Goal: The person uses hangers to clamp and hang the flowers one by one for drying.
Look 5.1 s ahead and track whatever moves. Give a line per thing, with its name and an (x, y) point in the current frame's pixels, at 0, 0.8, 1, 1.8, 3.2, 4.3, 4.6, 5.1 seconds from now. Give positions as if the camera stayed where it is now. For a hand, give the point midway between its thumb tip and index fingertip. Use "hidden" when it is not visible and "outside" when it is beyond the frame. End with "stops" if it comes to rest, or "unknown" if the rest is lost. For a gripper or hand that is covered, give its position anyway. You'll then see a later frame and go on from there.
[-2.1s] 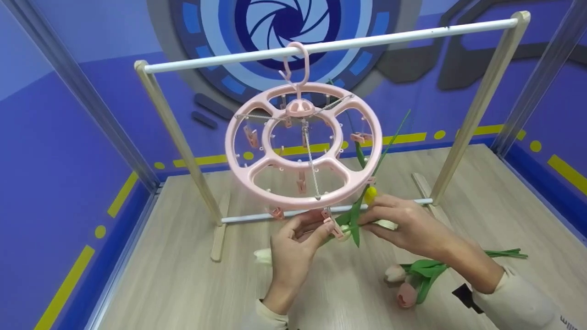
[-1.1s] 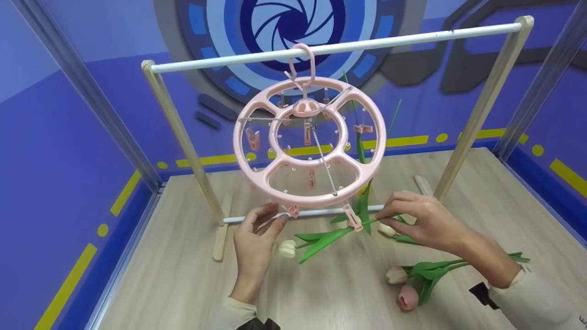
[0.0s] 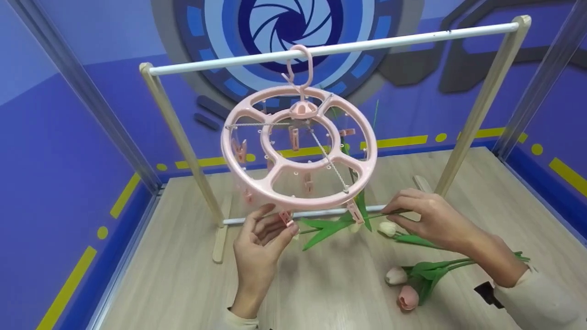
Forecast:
white tulip: (351, 221) (355, 210) (358, 209) (350, 208) stops
white tulip: (428, 243) (428, 243) (428, 243) (428, 243) (435, 245) (427, 243) (412, 250) (390, 259)
left hand: (289, 220) (307, 230) (309, 231) (308, 230) (304, 228) (306, 227) (305, 226) (310, 227)
right hand: (388, 221) (417, 194) (427, 184) (456, 221) (467, 256) (458, 247) (443, 251) (421, 257)

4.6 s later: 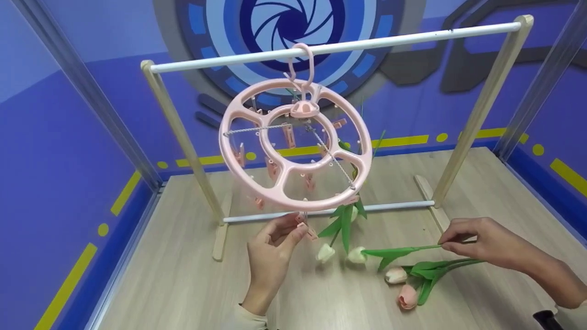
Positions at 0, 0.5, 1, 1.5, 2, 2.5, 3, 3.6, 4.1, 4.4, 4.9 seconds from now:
white tulip: (413, 249) (391, 258) (367, 246) (345, 239) (338, 233) (336, 233) (336, 232) (342, 230) (349, 227) (351, 226) (355, 219)
left hand: (306, 225) (311, 225) (321, 226) (328, 225) (331, 224) (331, 225) (329, 222) (289, 221) (287, 212) (297, 214) (295, 211)
right hand: (443, 250) (421, 256) (395, 244) (373, 236) (361, 235) (356, 236) (356, 235) (367, 229) (375, 226) (377, 225) (383, 223)

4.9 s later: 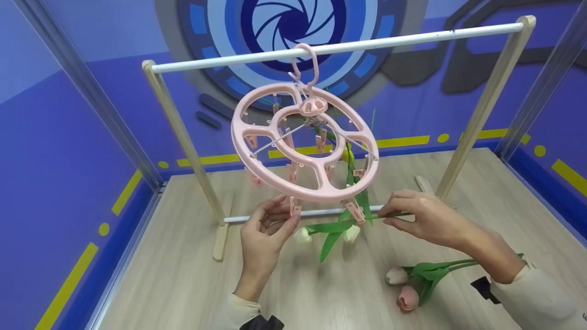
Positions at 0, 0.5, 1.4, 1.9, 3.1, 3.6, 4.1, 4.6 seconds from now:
white tulip: (357, 220) (349, 212) stops
pale pink tulip: (441, 265) (441, 265) (441, 265) (441, 265) (441, 263) (435, 257) (424, 249) (403, 250)
left hand: (296, 212) (303, 220) (307, 221) (301, 219) (301, 222) (300, 223) (301, 221) (306, 222)
right hand: (384, 223) (402, 216) (445, 223) (458, 249) (468, 264) (468, 260) (457, 249) (434, 249)

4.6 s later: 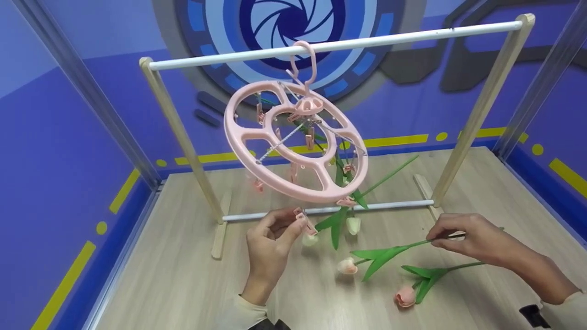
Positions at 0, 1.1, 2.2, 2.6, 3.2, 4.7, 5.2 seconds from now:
pale pink tulip: (402, 248) (354, 235) (335, 231) (334, 231) (334, 228) (346, 216) (351, 210)
left hand: (305, 220) (328, 221) (329, 220) (329, 219) (302, 207) (295, 205) (310, 211)
right hand: (432, 247) (383, 231) (359, 228) (357, 228) (361, 227) (374, 219) (375, 219)

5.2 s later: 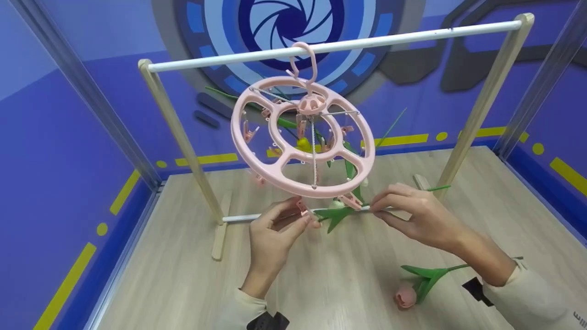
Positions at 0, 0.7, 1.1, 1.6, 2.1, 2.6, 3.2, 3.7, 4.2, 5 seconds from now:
pink tulip: (442, 270) (442, 270) (442, 270) (442, 270) (443, 270) (442, 271) (423, 263) (397, 251) (370, 237) (340, 226)
left hand: (310, 211) (317, 213) (316, 213) (315, 214) (315, 214) (315, 213) (314, 212) (314, 213) (318, 212) (325, 213)
right hand: (375, 219) (419, 237) (440, 249) (458, 262) (469, 268) (474, 270) (455, 257) (431, 245) (402, 232) (364, 222)

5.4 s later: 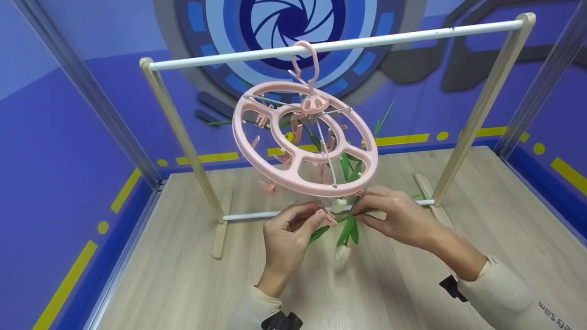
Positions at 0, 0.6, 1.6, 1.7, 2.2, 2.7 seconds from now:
pink tulip: (337, 221) (336, 220) (335, 219) (334, 218) (333, 210) (330, 199)
left hand: (326, 212) (325, 212) (325, 211) (324, 210) (311, 205) (302, 202)
right hand: (358, 221) (354, 221) (351, 221) (352, 220) (382, 211) (406, 200)

